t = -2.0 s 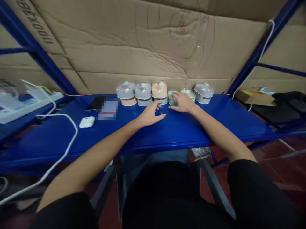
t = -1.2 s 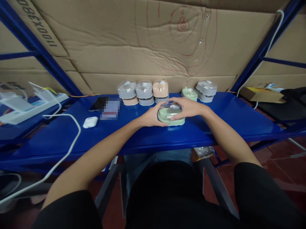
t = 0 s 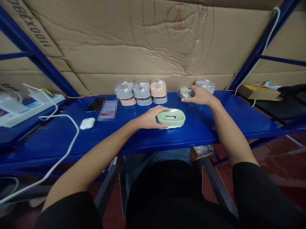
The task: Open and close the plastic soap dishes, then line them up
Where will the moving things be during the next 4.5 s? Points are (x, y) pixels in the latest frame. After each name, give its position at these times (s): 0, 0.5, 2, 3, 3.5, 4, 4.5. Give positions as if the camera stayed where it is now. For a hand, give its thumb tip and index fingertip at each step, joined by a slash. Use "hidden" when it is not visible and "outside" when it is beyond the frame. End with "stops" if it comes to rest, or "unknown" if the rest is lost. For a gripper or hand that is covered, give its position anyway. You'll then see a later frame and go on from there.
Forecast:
green soap dish: (171, 118) (171, 117) (168, 116) (189, 87) stops
clear plastic lid: (185, 93) (177, 97) (169, 112) (190, 83) stops
left hand: (168, 128)/(171, 112) (166, 128)/(168, 105) (168, 126)/(164, 98) (161, 109)/(157, 91) (161, 110)/(159, 93) (160, 108)/(158, 93) (156, 104)/(155, 95)
right hand: (180, 101)/(186, 91) (173, 108)/(172, 93) (168, 124)/(162, 107) (185, 89)/(197, 83) (184, 94)/(195, 83) (172, 94)/(178, 79) (165, 98)/(160, 86)

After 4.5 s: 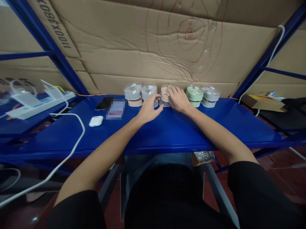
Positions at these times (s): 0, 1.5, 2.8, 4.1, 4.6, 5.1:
peach soap dish: (166, 95) (176, 118) (177, 120) (173, 117) (182, 110) hidden
clear plastic lid: (166, 90) (186, 102) (186, 101) (173, 114) (182, 107) hidden
white soap dish base: hidden (177, 128) (177, 128) (180, 126) (182, 118) hidden
left hand: (162, 107)/(162, 98) (174, 123)/(175, 120) (173, 129)/(174, 114) (173, 126)/(170, 105) (171, 119)/(171, 115) (170, 114)/(171, 100)
right hand: (171, 102)/(166, 90) (183, 104)/(186, 103) (181, 109)/(186, 97) (174, 124)/(170, 107) (178, 117)/(181, 107) unknown

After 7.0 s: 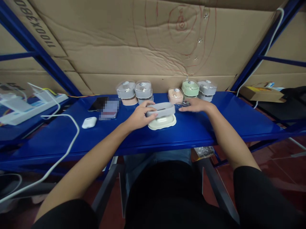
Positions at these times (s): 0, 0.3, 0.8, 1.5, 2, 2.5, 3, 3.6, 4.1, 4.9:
grey soap dish: (161, 111) (151, 108) (164, 117) (167, 119) (165, 118) (167, 96) (174, 90) stops
grey soap dish: (143, 91) (143, 91) (143, 91) (143, 91) (143, 91) (143, 91) (143, 91) (149, 95) (150, 99) (168, 118)
clear plastic lid: hidden (184, 107) (183, 104) (171, 107) (166, 114) (168, 92) (175, 86) stops
clear plastic lid: (143, 86) (143, 86) (143, 86) (143, 86) (143, 86) (143, 86) (142, 87) (148, 91) (150, 95) (170, 109)
left hand: (157, 114)/(157, 114) (152, 112)/(147, 113) (163, 128)/(160, 121) (166, 131)/(161, 102) (166, 129)/(161, 102) (156, 110)/(148, 94) (153, 107)/(151, 95) (155, 103)/(151, 93) (153, 108)/(150, 96) (165, 129)/(167, 106)

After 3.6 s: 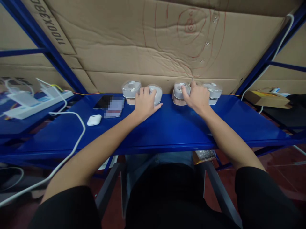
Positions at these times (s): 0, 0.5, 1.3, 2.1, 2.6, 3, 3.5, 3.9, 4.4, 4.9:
grey soap dish: (153, 95) (154, 99) (172, 119) (156, 106) (172, 118) (173, 117) (172, 116) (171, 115) (173, 117) (174, 118)
clear plastic lid: (153, 91) (154, 95) (174, 110) (190, 108) (191, 108) (193, 106) (184, 103) (181, 106) (182, 102) (181, 103)
left hand: (159, 104)/(155, 93) (156, 108)/(154, 96) (169, 129)/(172, 106) (156, 111)/(150, 112) (169, 127)/(168, 118) (170, 128)/(171, 113) (171, 125)/(170, 110) (172, 124)/(168, 106) (173, 126)/(169, 107) (170, 129)/(174, 117)
right hand: (182, 86)/(189, 87) (184, 89)/(186, 92) (175, 123)/(169, 106) (189, 118)/(189, 106) (190, 117)/(189, 107) (188, 116)/(189, 103) (180, 116)/(178, 100) (180, 119)/(174, 103) (179, 114)/(178, 97) (178, 115)/(177, 97)

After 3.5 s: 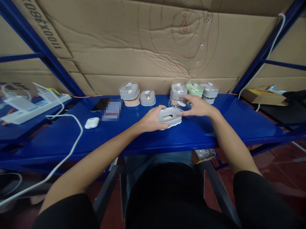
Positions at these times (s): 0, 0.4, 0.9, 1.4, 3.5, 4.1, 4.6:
grey soap dish: (170, 116) (168, 116) (170, 118) (172, 119) hidden (165, 98) (163, 98)
clear plastic lid: (181, 103) (178, 106) (179, 103) (178, 103) hidden (165, 95) (163, 94)
left hand: (169, 126)/(168, 111) (170, 125)/(166, 106) (171, 126)/(167, 107) (169, 129)/(172, 118) unknown
right hand: (178, 116)/(176, 100) (177, 119)/(171, 104) (176, 114)/(175, 97) (176, 115)/(174, 98) (173, 114)/(174, 109) stops

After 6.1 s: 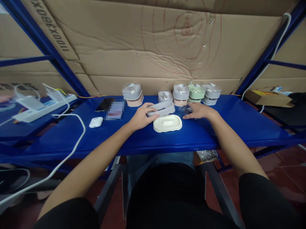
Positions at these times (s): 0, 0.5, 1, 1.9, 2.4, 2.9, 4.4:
grey soap dish: (161, 109) (163, 111) (168, 122) (166, 121) (160, 88) (166, 92) (166, 92)
clear plastic lid: (185, 110) (185, 111) (185, 111) (167, 117) (159, 83) (166, 87) (166, 87)
white soap dish base: (168, 123) (168, 123) (168, 123) (171, 130) hidden hidden hidden
left hand: (159, 115)/(158, 114) (160, 118)/(159, 115) (165, 132)/(166, 116) (166, 130)/(166, 109) (165, 92)/(153, 82) (169, 85)/(160, 87) (121, 106)/(121, 93)
right hand: (182, 118)/(183, 109) (182, 119)/(185, 110) (182, 118)/(185, 109) (166, 130)/(160, 112) (195, 85)/(188, 93) (191, 87)/(186, 96) (191, 87)/(185, 97)

